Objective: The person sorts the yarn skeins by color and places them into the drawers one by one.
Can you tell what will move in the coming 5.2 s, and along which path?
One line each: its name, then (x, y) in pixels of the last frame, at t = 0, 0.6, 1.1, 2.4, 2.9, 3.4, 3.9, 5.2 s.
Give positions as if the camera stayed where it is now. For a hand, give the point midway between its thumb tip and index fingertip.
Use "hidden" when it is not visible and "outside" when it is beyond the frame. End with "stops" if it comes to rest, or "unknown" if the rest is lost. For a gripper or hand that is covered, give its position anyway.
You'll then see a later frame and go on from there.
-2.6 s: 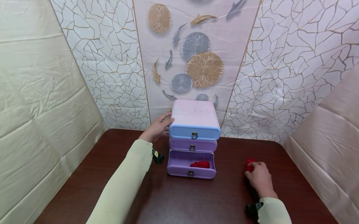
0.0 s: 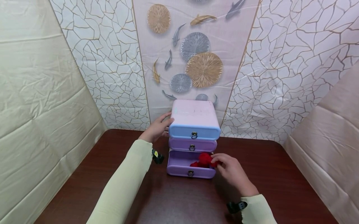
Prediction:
red yarn skein: (207, 160) (199, 161) (193, 160) (180, 163) (180, 163) (180, 163) (180, 163) (180, 157)
right hand: (218, 162) (211, 162) (205, 161) (197, 168) (194, 176) (191, 177) (190, 177) (192, 169)

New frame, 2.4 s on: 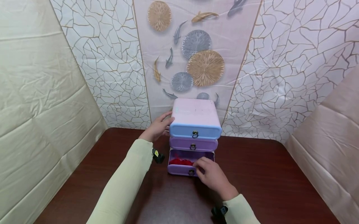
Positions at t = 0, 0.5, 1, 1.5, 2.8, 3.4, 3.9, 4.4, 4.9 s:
purple drawer with ring pull: (191, 166) (191, 166) (191, 166) (192, 166) (193, 161) (192, 158) (192, 156) stops
right hand: (198, 167) (195, 175) (192, 176) (191, 176) (193, 168) (193, 163) (193, 160) stops

